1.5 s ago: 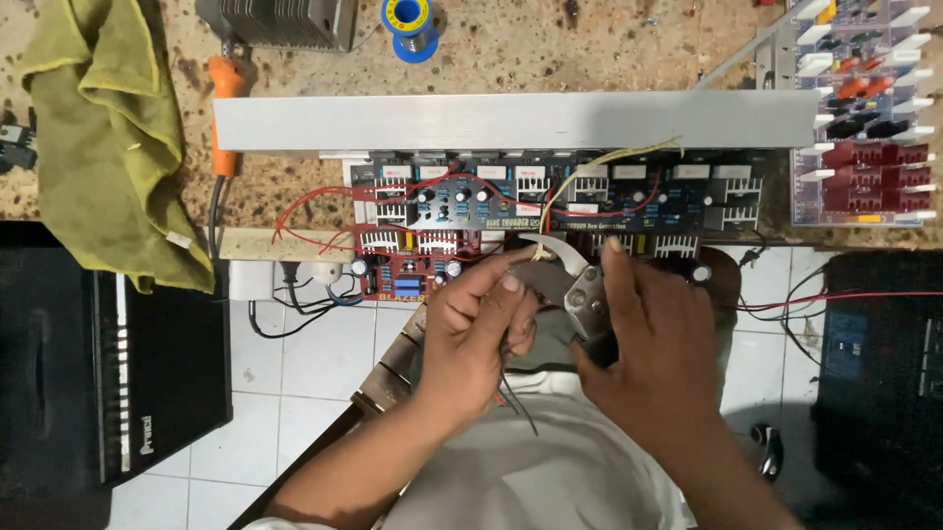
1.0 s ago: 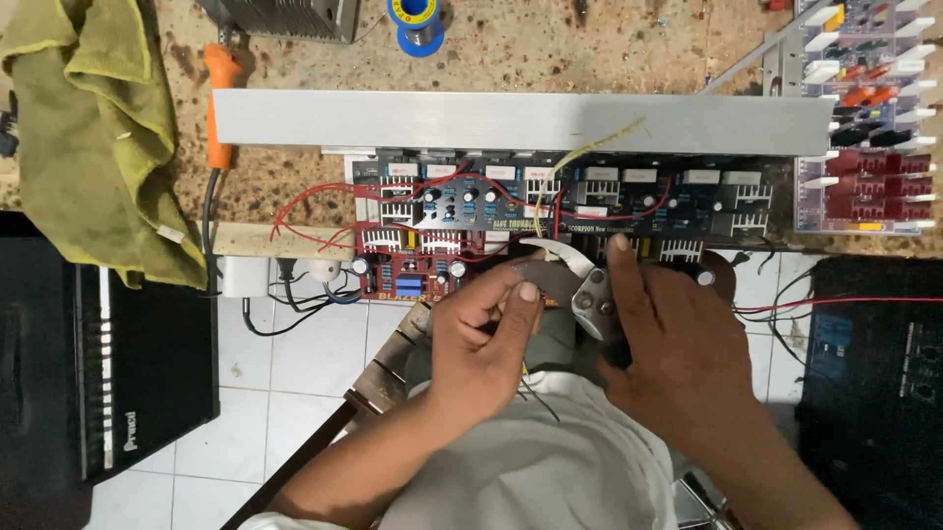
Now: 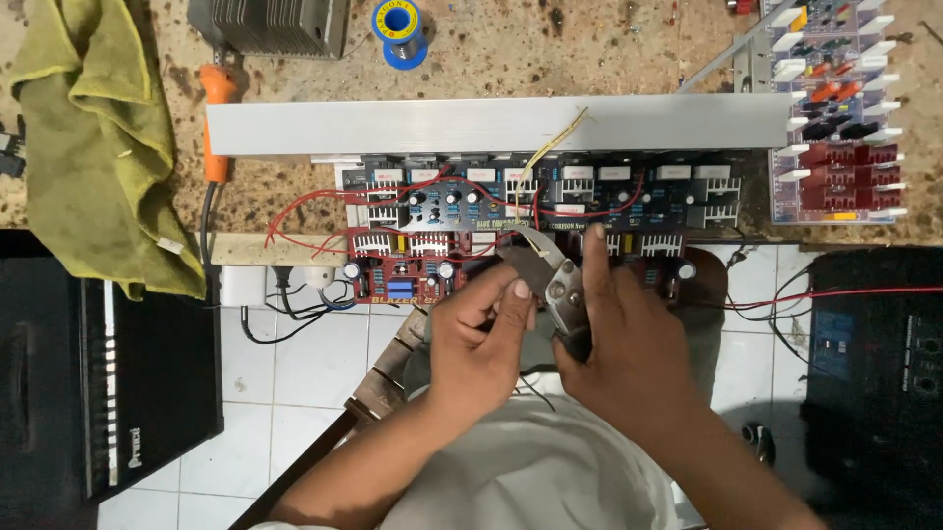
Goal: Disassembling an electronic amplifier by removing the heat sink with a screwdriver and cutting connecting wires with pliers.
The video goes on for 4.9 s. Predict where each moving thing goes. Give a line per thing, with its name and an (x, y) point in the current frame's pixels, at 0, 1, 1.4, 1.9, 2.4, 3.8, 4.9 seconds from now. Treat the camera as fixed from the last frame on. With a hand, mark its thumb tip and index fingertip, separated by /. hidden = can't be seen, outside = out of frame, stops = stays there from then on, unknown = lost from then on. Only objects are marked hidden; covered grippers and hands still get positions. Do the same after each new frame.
metal cutting shears with black handles: (566, 293) (574, 295) (576, 294) (576, 289) (578, 295) outside outside
green and cream circuit board with yellow capacitors: hidden hidden hidden hidden hidden (799, 488) (871, 469)
pale yellow wire: (523, 177) (551, 179) (554, 187) (529, 181) (556, 196) outside outside
left hand: (522, 280)/(526, 329) (548, 279)/(517, 332) (549, 282)/(525, 337) (534, 299)/(534, 328) (527, 283)/(550, 318) outside/(738, 417) outside/(846, 498)
right hand: (561, 340)/(593, 234) (558, 337)/(597, 252) (556, 365)/(643, 272) (602, 329)/(623, 254) (597, 326)/(603, 278) outside outside

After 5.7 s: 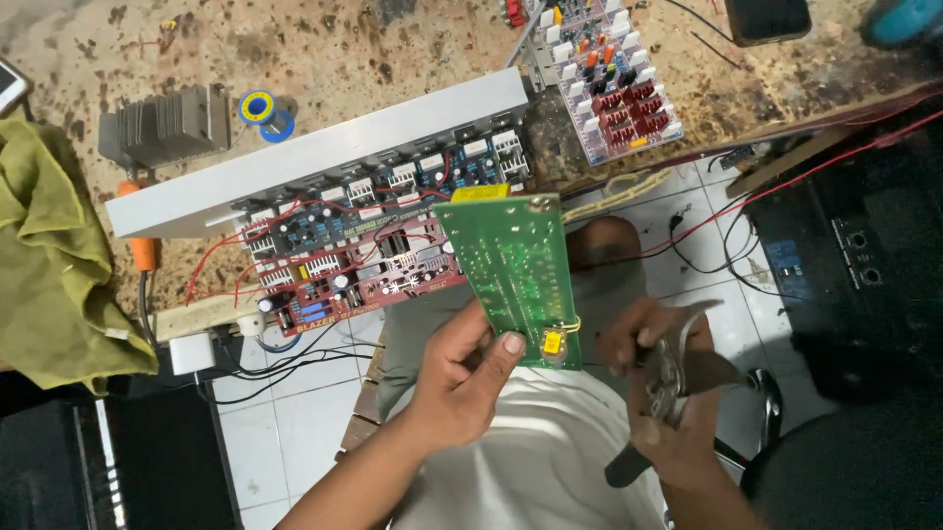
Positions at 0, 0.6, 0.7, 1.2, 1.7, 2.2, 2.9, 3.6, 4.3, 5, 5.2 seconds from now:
metal cutting shears with black handles: (666, 383) (591, 396) (587, 402) (560, 412) (555, 410) (578, 398) (567, 390) (553, 375) (560, 376) (556, 380) (551, 381)
green and cream circuit board with yellow capacitors: (516, 280) (460, 398) (463, 408) (471, 407) (485, 398) (499, 361) (507, 383) (509, 359) (513, 357) (506, 360) (502, 358)
pale yellow wire: (611, 199) (657, 464) (667, 471) (597, 505) (554, 522) (542, 499) (588, 493) (613, 441) (619, 443) (613, 447) (604, 447)
left hand: (513, 337)/(532, 325) (490, 384)/(512, 345) (494, 381)/(515, 356) (487, 366)/(515, 373) (482, 377)/(513, 357) (477, 371)/(515, 313) (479, 371)/(486, 369) (486, 366)/(486, 363) (487, 365)/(490, 361) (480, 366)/(486, 359) (473, 363)/(484, 355)
right hand: (634, 414)/(647, 348) (559, 386)/(564, 360) (565, 377)/(566, 373) (551, 364)/(542, 334) (518, 405)/(529, 344) (578, 347)/(567, 317) (562, 348)/(552, 326) (545, 318)/(519, 321) (558, 323)/(533, 309) (551, 326)/(524, 312) (547, 326)/(525, 315)

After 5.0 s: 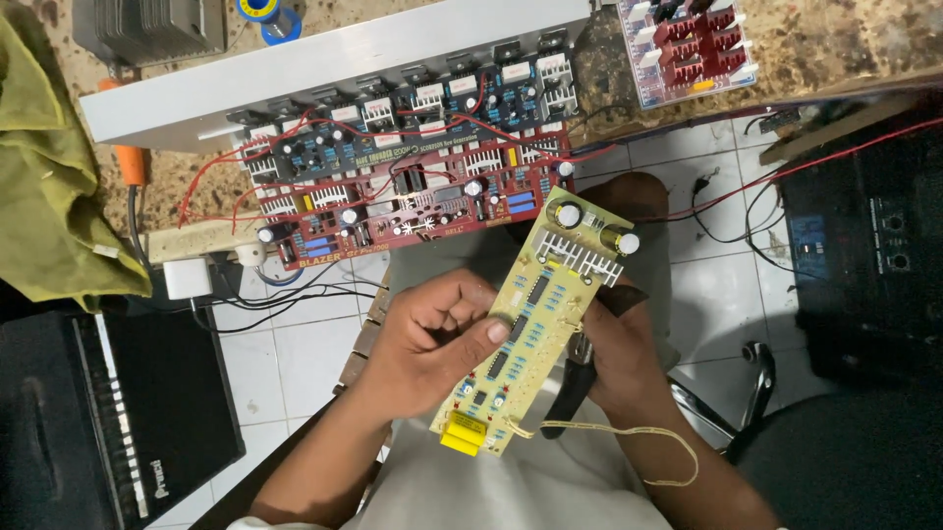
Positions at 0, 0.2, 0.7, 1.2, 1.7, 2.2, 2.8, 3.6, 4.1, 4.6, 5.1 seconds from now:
metal cutting shears with black handles: (582, 349) (579, 351) (579, 357) (573, 365) (578, 359) (595, 344) (599, 354) (592, 340) (602, 365) (601, 376) (596, 380)
green and cream circuit board with yellow capacitors: (533, 324) (530, 323) (524, 329) (513, 329) (518, 322) (532, 282) (517, 271) (519, 308) (547, 297) (539, 288) (537, 282)
pale yellow wire: (645, 430) (637, 431) (616, 432) (579, 443) (533, 439) (485, 410) (494, 435) (645, 344) (617, 428) (516, 442) (595, 420)
left hand: (509, 331)/(515, 323) (501, 328)/(513, 319) (491, 328)/(504, 322) (481, 321)/(494, 322) (461, 304)/(501, 304) (420, 417)/(453, 255) (391, 317)/(449, 268) (473, 438)/(482, 330) (453, 346)/(469, 323) (446, 335)/(461, 303) (445, 329)/(448, 303)
right hand: (585, 291)/(553, 272) (582, 291)/(556, 276) (581, 302)/(556, 272) (574, 312)/(554, 274) (576, 295)/(564, 264) (606, 292)/(604, 250) (601, 300)/(597, 257) (595, 279)/(585, 254) (612, 323)/(625, 287) (604, 336)/(619, 266) (599, 337)/(615, 261)

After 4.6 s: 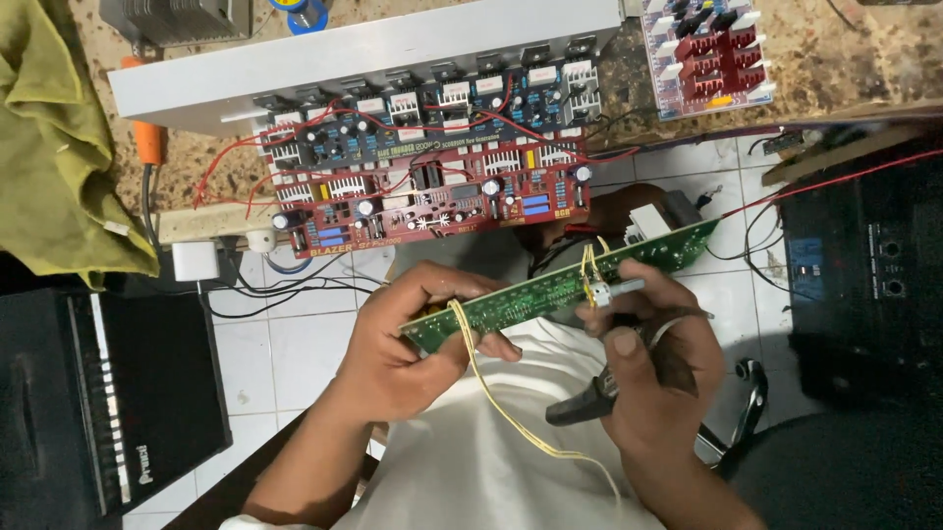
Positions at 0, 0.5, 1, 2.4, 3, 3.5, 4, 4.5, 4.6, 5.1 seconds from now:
metal cutting shears with black handles: (616, 377) (612, 380) (606, 368) (617, 357) (597, 373) (652, 340) outside hidden hidden hidden
green and cream circuit board with yellow capacitors: (560, 287) (559, 281) (570, 285) (590, 285) (556, 306) (367, 239) (204, 277) (136, 319) (136, 338) (107, 400)
pale yellow wire: (530, 437) (611, 419) (638, 414) (677, 421) (663, 435) (578, 394) (460, 222) (234, 280) (225, 292) (186, 324)
left hand: (466, 328)/(483, 297) (466, 322)/(472, 296) (422, 392)/(499, 348) (445, 366)/(488, 318) (476, 352)/(517, 336) (380, 355)/(377, 301) (344, 333)/(298, 305) (216, 375)/(179, 397) (200, 393)/(192, 365) (158, 452)/(132, 456)
right hand: (622, 337)/(637, 270) (618, 338)/(635, 264) (622, 328)/(625, 302) (631, 318)/(645, 307) (596, 324)/(596, 299) (699, 279)/(669, 269) (873, 39)/(928, 1) unknown

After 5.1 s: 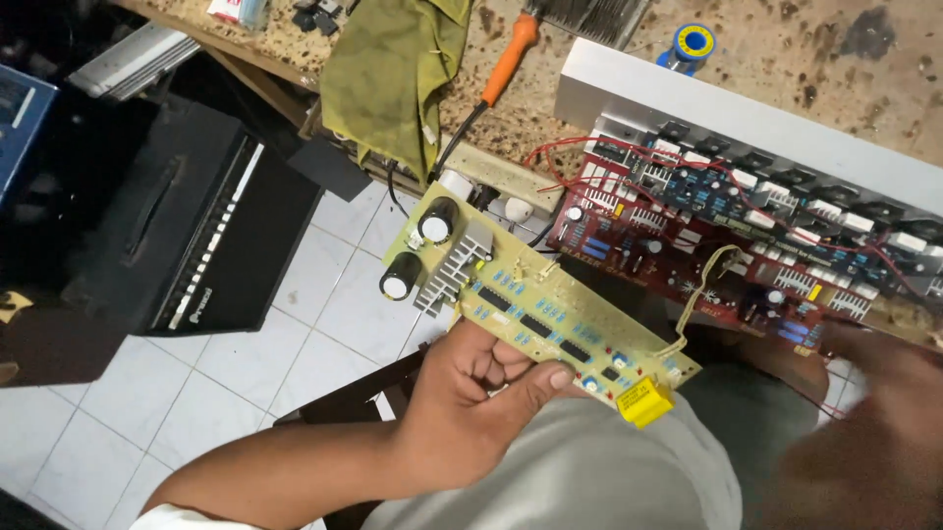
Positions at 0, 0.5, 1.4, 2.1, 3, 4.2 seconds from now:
green and cream circuit board with yellow capacitors: (533, 305) (562, 367) (566, 379) (567, 378) (569, 379) (568, 406)
pale yellow wire: (693, 299) hidden hidden hidden hidden (725, 403)
left hand: (559, 374)/(531, 363) (573, 411)/(538, 428) (585, 411)/(552, 443) (586, 409)/(544, 445) (586, 411)/(576, 430) (592, 455)/(610, 324)
right hand: outside/(758, 395) (609, 478)/(681, 415) (606, 476)/(678, 430) (605, 473)/(679, 432) (608, 475)/(680, 437) (631, 518)/outside

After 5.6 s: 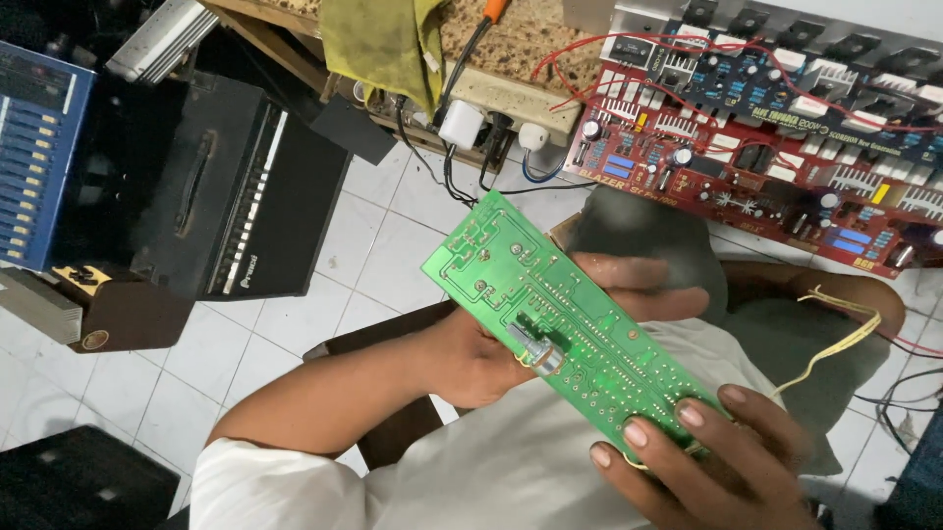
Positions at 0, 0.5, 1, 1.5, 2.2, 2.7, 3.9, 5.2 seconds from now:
green and cream circuit board with yellow capacitors: (563, 327) (569, 325) (569, 322) (570, 321) (568, 321) (573, 316) (577, 312) (610, 307)
pale yellow wire: (832, 349) (831, 354) (873, 384) (856, 385) (851, 394) (825, 383) (757, 352) (781, 325)
left hand: (540, 339)/(637, 248) (558, 350)/(597, 315) (568, 351)/(589, 353) (574, 353)/(598, 358) (574, 354)/(603, 359) (577, 353)/(607, 360) (586, 360)/(644, 321) (606, 323)/(610, 217)
right hand: (609, 447)/(603, 453) (639, 479)/(617, 467) (626, 455)/(617, 430) (611, 425)/(598, 404) (618, 417)/(584, 402) (611, 409)/(587, 385) (622, 430)/(620, 385) (666, 411)/(676, 382)

